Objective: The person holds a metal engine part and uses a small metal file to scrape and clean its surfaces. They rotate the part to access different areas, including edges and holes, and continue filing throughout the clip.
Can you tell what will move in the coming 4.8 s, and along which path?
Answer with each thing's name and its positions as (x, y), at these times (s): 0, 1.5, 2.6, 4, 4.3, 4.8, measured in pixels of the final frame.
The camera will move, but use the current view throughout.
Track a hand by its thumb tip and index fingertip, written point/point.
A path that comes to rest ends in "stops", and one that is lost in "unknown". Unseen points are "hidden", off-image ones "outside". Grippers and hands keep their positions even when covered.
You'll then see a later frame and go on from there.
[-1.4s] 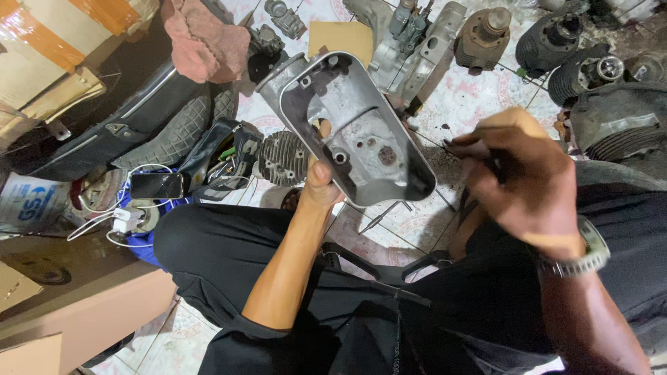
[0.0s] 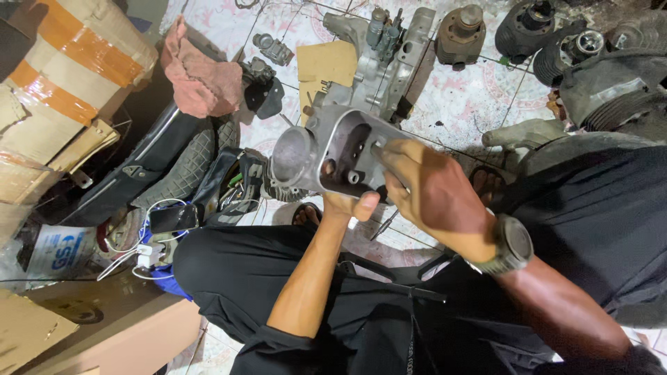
left hand: (384, 202)/(348, 148) (386, 199)/(353, 153) (397, 207)/(366, 154) (397, 223)/(370, 153) (401, 215)/(372, 147) (408, 213)/(358, 157)
right hand: (387, 177)/(383, 175) (381, 164)/(387, 170) (397, 166)/(420, 181) (400, 170)/(408, 183) (395, 176)/(413, 193) (390, 174)/(414, 190)

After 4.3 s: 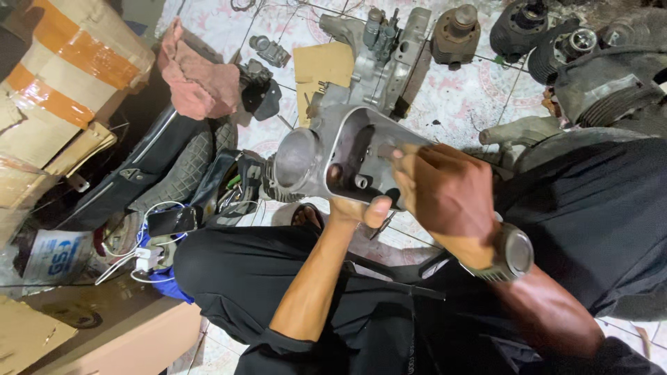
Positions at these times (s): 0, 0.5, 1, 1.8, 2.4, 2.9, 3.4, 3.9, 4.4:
gray cast metal engine housing: (349, 156) (351, 155) (337, 136) (333, 153) (339, 154) (339, 152) (338, 154) (345, 165) (348, 165)
small flat metal file: (389, 152) (390, 154) (442, 168) (452, 183) (465, 169) (469, 152) (486, 123) (435, 118) (435, 118)
left hand: (403, 213)/(372, 145) (410, 210)/(359, 155) (334, 173)/(312, 149) (322, 193)/(355, 120) (328, 196)/(356, 120) (328, 192)/(357, 115) (354, 206)/(333, 140) (372, 208)/(361, 123) (382, 214)/(354, 132)
right hand: (397, 173)/(415, 189) (392, 171)/(416, 186) (429, 164)/(440, 172) (437, 191)/(443, 173) (473, 181)/(475, 168) (475, 167)/(487, 152) (444, 166)/(435, 156) (409, 173)/(400, 148) (410, 172)/(395, 149)

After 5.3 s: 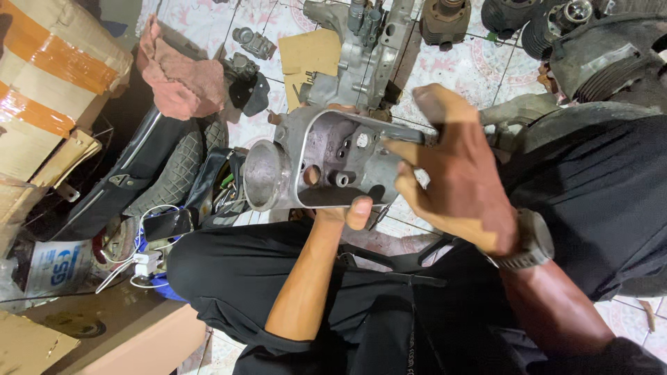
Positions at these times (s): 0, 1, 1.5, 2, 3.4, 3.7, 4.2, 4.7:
gray cast metal engine housing: (329, 158) (327, 142) (371, 73) (427, 106) (484, 94) (479, 103) (439, 111) (421, 107)
small flat metal file: (430, 106) (473, 86) (549, 89) (591, 58) (542, 79) (547, 81) (555, 90) (476, 123)
left hand: (365, 208)/(325, 149) (328, 183)/(306, 158) (397, 121)/(348, 70) (434, 144)/(414, 85) (410, 60)/(360, 2) (469, 141)/(418, 64) (444, 158)/(387, 106) (423, 161)/(372, 103)
right hand: (394, 159)/(402, 140) (442, 136)/(427, 110) (515, 96)/(520, 60) (577, 95)/(638, 25) (475, 106)/(519, 95) (514, 98)/(517, 93) (537, 97)/(534, 85) (467, 129)/(464, 111)

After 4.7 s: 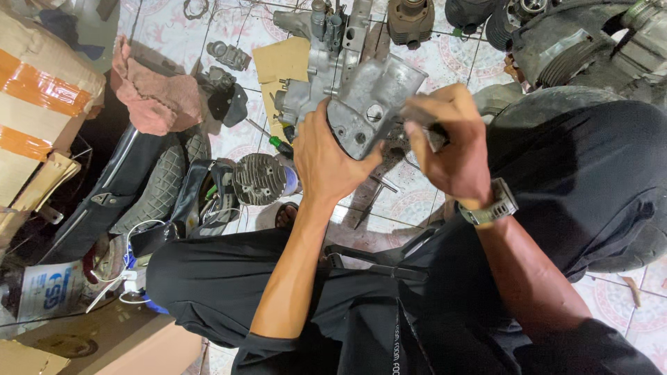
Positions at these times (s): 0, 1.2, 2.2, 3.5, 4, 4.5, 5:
gray cast metal engine housing: (373, 104) (362, 91) (360, 104) (356, 113) (359, 108) (367, 107) (354, 109)
small flat metal file: (419, 116) (392, 108) (386, 117) (388, 120) (382, 129) (385, 131) (376, 117)
left hand: (382, 155)/(327, 104) (375, 135)/(311, 104) (375, 151)/(319, 115) (370, 156)/(328, 127) (378, 159)/(327, 127) (380, 161)/(329, 127) (364, 156)/(330, 127)
right hand: (412, 122)/(406, 105) (380, 131)/(389, 140) (386, 121)/(391, 127) (386, 125)/(385, 121) (376, 132)/(376, 127) (371, 128)/(378, 126) (381, 123)/(380, 125)

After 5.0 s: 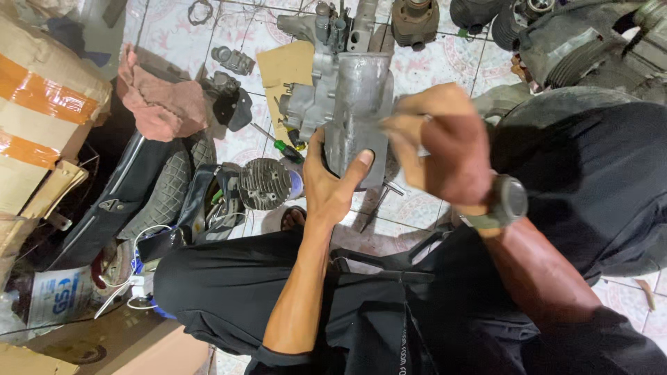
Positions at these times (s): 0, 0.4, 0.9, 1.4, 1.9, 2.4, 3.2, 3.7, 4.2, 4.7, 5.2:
gray cast metal engine housing: (361, 115) (355, 124) (346, 116) (330, 123) (326, 134) (315, 132) (314, 116) (299, 115) (312, 119) (317, 123) (334, 131)
small flat metal file: (384, 124) (431, 95) (415, 117) (401, 130) (376, 168) (424, 100) (413, 181) stops
small thin wire brush: hidden (408, 177) (408, 177) (408, 177) (408, 177) (408, 177) (406, 153) (358, 102) (345, 178) (357, 175) (363, 175)
left hand: (371, 162)/(336, 133) (336, 150)/(356, 132) (336, 137)/(359, 124) (327, 130)/(345, 121) (325, 125)/(351, 131) (302, 127)/(330, 130) (296, 108)/(327, 111) (286, 119)/(304, 126) (308, 122)/(311, 130) (312, 116)/(318, 125) (326, 111)/(351, 114)
right hand: (389, 129)/(387, 131) (430, 97)/(433, 97) (410, 123)/(416, 117) (396, 136)/(401, 132) (378, 160)/(381, 164) (413, 110)/(415, 109) (414, 165)/(420, 159) (405, 106)/(399, 105) (377, 165)/(385, 169) (388, 153)/(406, 167) (388, 154)/(396, 160)

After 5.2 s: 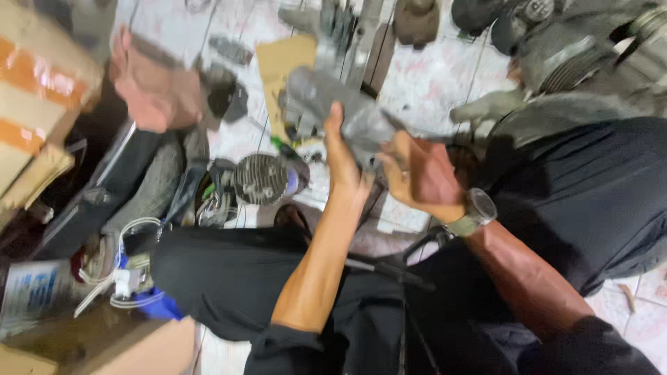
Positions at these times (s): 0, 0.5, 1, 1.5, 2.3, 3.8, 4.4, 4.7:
gray cast metal engine housing: (342, 115) (346, 114) (347, 111) (353, 107) (347, 110) (364, 94) (356, 102) (363, 97)
small thin wire brush: (386, 154) (404, 139) (409, 129) (418, 108) (396, 158) (448, 97) (406, 131) (410, 110)
left hand: (336, 93)/(358, 99) (344, 95)/(370, 98) (350, 97)/(357, 101) (355, 101)/(363, 106) (350, 94)/(362, 96) (350, 93)/(361, 98) (351, 88)/(363, 100) (344, 89)/(363, 94)
right hand: (397, 141)/(404, 148) (393, 143)/(405, 147) (392, 141)/(403, 141) (414, 117)/(422, 124) (398, 159)/(412, 158) (442, 120)/(443, 119) (404, 148)/(416, 163) (410, 137)/(417, 150)

